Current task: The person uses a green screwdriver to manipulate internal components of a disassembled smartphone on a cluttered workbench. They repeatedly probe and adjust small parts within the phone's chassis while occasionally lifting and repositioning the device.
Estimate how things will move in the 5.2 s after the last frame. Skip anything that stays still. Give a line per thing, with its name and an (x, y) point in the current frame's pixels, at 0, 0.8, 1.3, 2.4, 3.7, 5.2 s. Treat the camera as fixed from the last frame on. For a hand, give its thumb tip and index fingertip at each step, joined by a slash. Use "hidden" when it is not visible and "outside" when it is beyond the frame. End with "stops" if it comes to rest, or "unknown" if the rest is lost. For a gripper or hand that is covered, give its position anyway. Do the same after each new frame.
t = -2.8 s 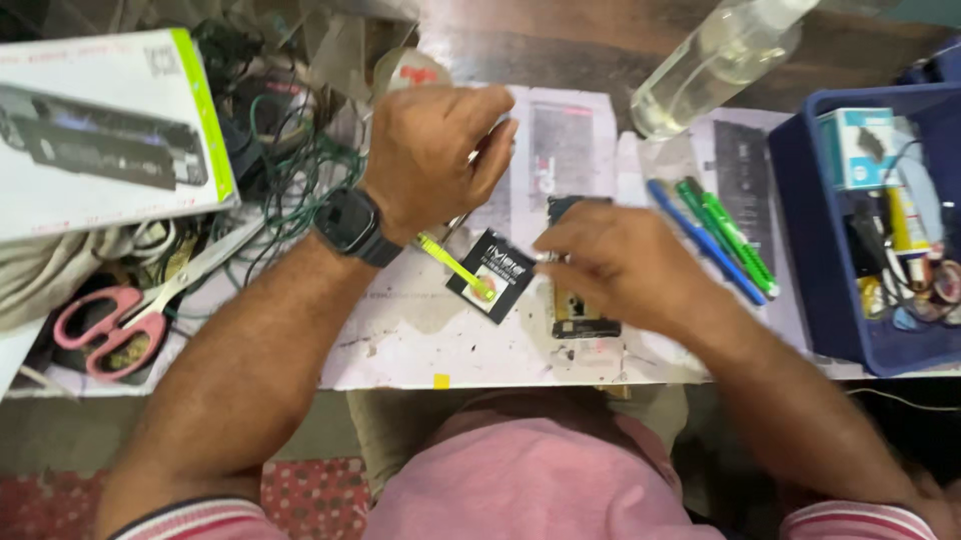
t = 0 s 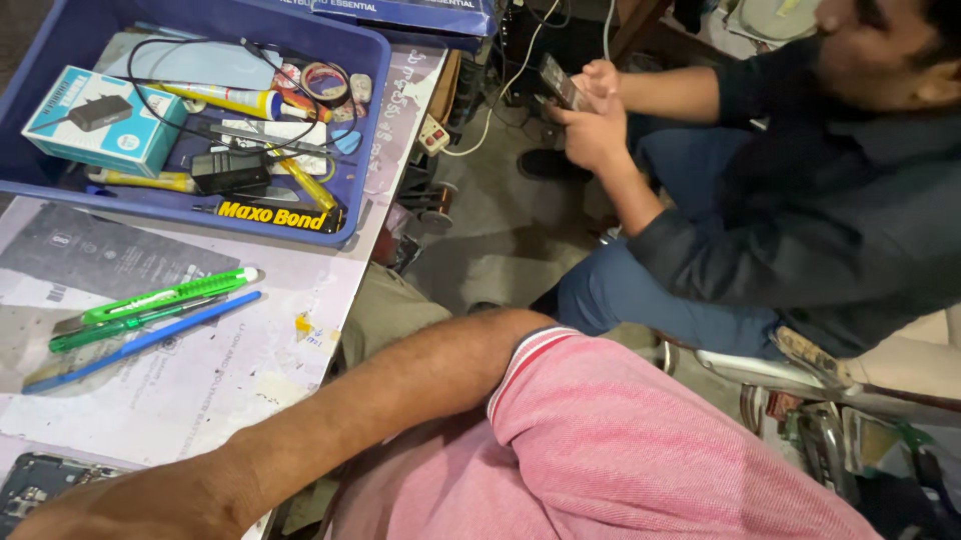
black Riviera phone battery: outside outside outside (91, 458) hidden outside

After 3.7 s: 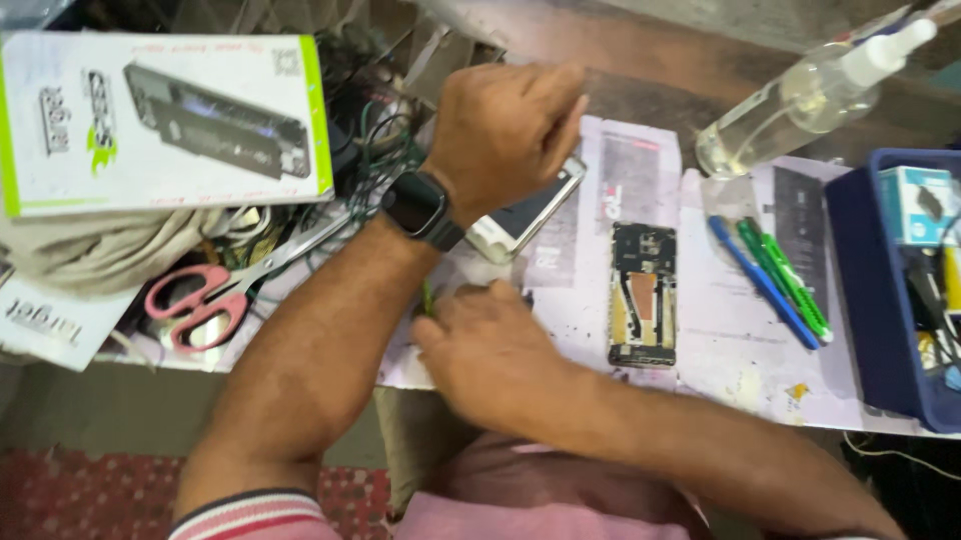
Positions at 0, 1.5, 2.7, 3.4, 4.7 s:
lime green precision screwdriver: (428, 299) (588, 236) hidden hidden hidden
left hand: (584, 99)/(567, 95) (587, 93)/(571, 91) (580, 83)/(565, 74) (575, 81)/(566, 72) (580, 83)/(577, 74)
right hand: (433, 361)/(432, 337) (578, 292)/(572, 272) (541, 187)/(546, 163) (544, 177)/(546, 167) (534, 160)/(530, 155)

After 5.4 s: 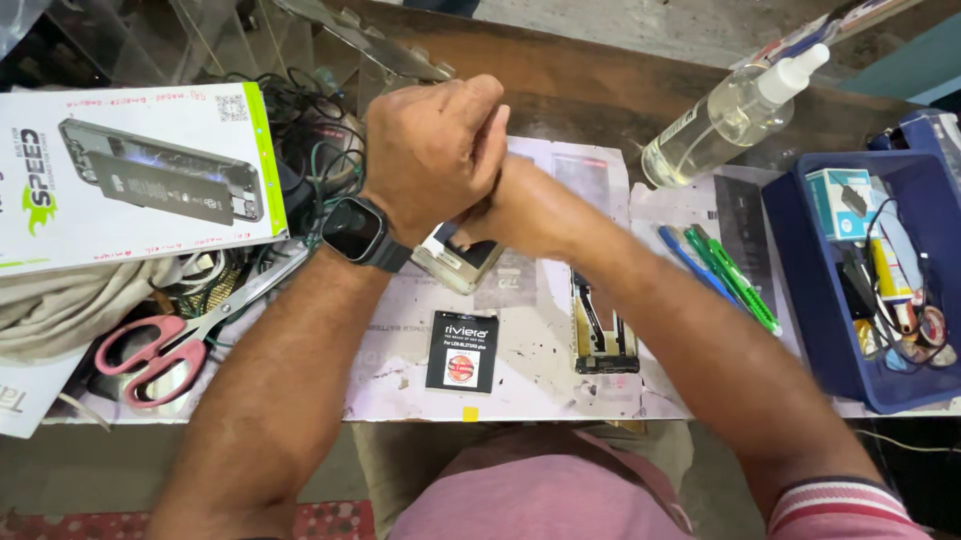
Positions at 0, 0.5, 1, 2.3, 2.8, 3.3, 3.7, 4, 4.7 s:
lime green precision screwdriver: hidden (566, 179) (546, 177) (641, 180) (637, 186) (630, 190) (625, 192) (627, 197) (646, 218)
left hand: (503, 111)/(491, 106) (496, 104)/(486, 99) (497, 104)/(488, 96) (535, 229)/(545, 211) (541, 236)/(542, 227) (537, 235)/(533, 229) (538, 231)/(528, 225) (545, 231)/(531, 224) (554, 250)/(552, 223)
right hand: (466, 232)/(465, 205) (554, 189)/(554, 169) (542, 183)/(562, 141) (650, 182)/(677, 139) (648, 186)/(672, 146) (639, 192)/(663, 150) (632, 198)/(664, 156) (635, 200)/(671, 159) (648, 228)/(693, 186)

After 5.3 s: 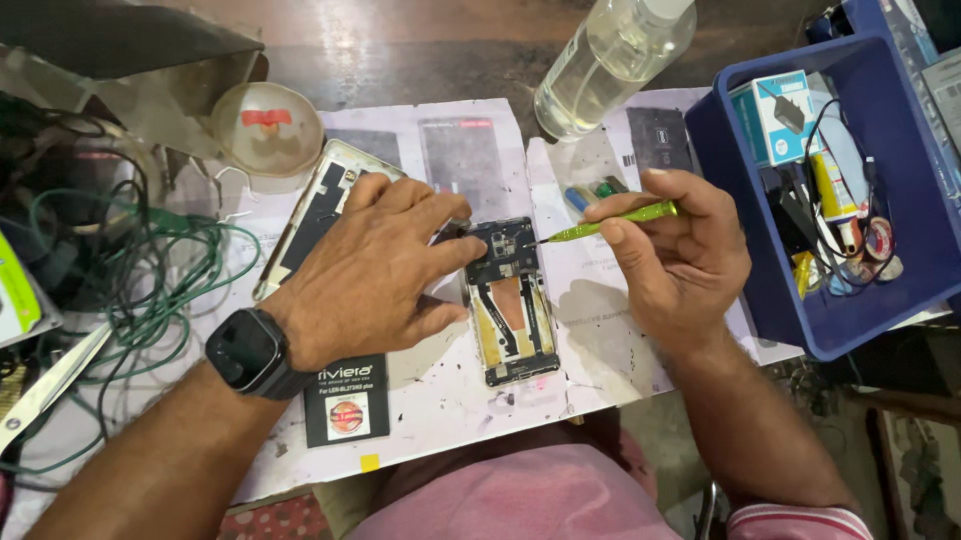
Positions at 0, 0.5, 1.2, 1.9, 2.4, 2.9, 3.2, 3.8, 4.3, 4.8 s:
lime green precision screwdriver: (608, 225) (602, 214) (584, 221) (602, 218) (602, 217) (583, 221) (579, 224) (579, 222) (579, 226) (553, 237)
left hand: (457, 318)/(480, 251) (458, 309)/(470, 268) (462, 306)/(471, 268) (424, 264)/(439, 242) (420, 265)/(434, 254) (435, 307)/(478, 256) (434, 310)/(473, 264) (434, 310)/(474, 262) (433, 311)/(473, 261) (435, 324)/(474, 275)
right hand: (614, 222)/(652, 179) (612, 211)/(646, 171) (585, 225)/(617, 179) (616, 213)/(650, 170) (613, 213)/(650, 171) (592, 221)/(626, 175) (584, 224)/(614, 180) (580, 224)/(610, 180) (576, 228)/(605, 184) (547, 249)/(556, 203)

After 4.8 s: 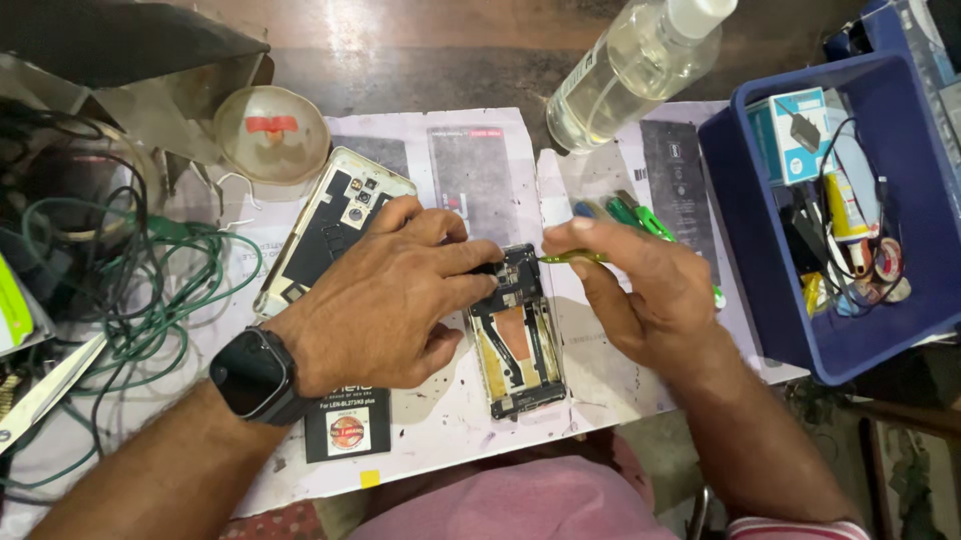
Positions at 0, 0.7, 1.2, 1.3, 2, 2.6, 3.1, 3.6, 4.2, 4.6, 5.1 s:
left hand: (447, 336)/(488, 288) (442, 344)/(489, 290) (448, 345)/(494, 294) (447, 345)/(495, 292) (440, 347)/(493, 288) (440, 346)/(491, 284) (439, 350)/(490, 285) (437, 352)/(489, 283) stops
right hand: (566, 266)/(583, 224) (564, 268)/(579, 238) (560, 272)/(574, 233) (559, 271)/(573, 231) (560, 264)/(577, 225) (563, 263)/(579, 220) (567, 255)/(579, 212) (567, 258)/(579, 219) (567, 252)/(567, 211) (576, 249)/(580, 212) (570, 243)/(578, 208)

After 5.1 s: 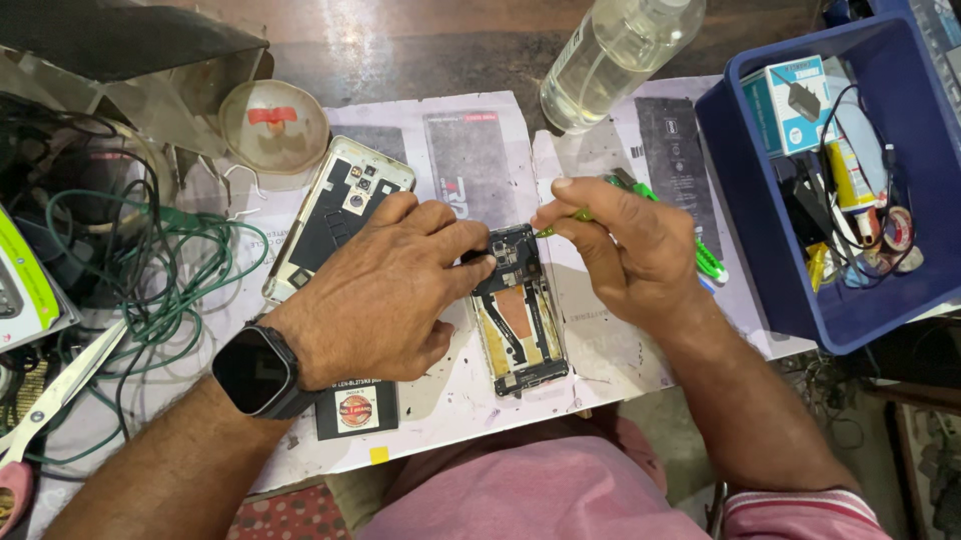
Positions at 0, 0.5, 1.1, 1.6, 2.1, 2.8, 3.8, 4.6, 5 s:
lime green precision screwdriver: (565, 222) (580, 215) (580, 219) (585, 216) (582, 166) (454, 141) (423, 153) (428, 153) (435, 159)
left hand: (437, 336)/(483, 265) (450, 321)/(480, 265) (456, 323)/(473, 284) (455, 322)/(476, 278) (353, 137)/(366, 122) (298, 109)/(309, 125) (318, 197)/(319, 193) (329, 169)/(332, 167) (364, 210)/(371, 188)
right hand: (561, 215)/(563, 177) (575, 216)/(586, 170) (587, 223)/(587, 173) (584, 222)/(594, 174) (581, 152)/(604, 89) (459, 147)/(466, 108) (428, 153)/(429, 128) (432, 149)/(435, 123) (441, 159)/(443, 126)

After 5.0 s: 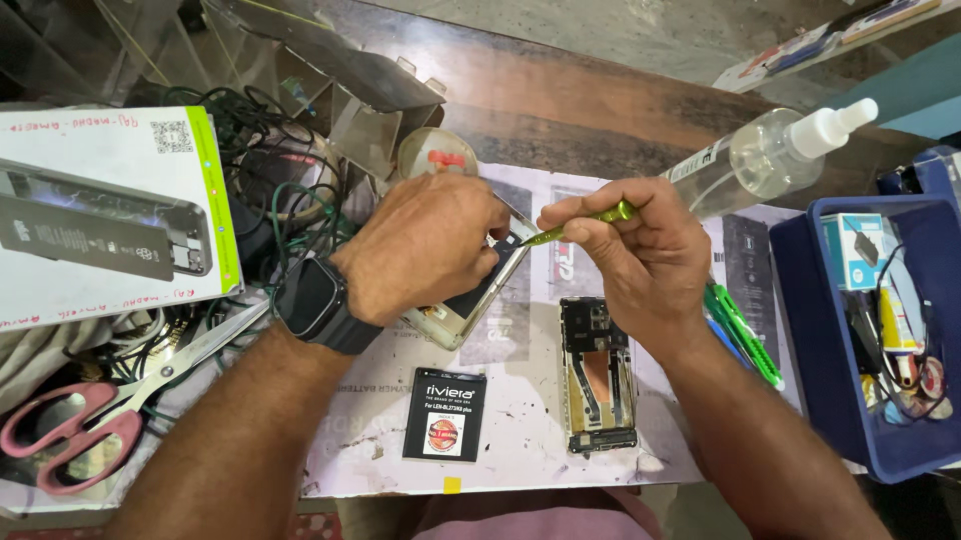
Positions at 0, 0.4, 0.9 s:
lime green precision screwdriver: (575, 226) (582, 231) (671, 248)
left hand: (487, 255)/(494, 239) (497, 257)/(501, 253) (550, 285)/(544, 277)
right hand: (580, 228)/(590, 203) (590, 231)/(601, 208) (668, 249)/(721, 210)

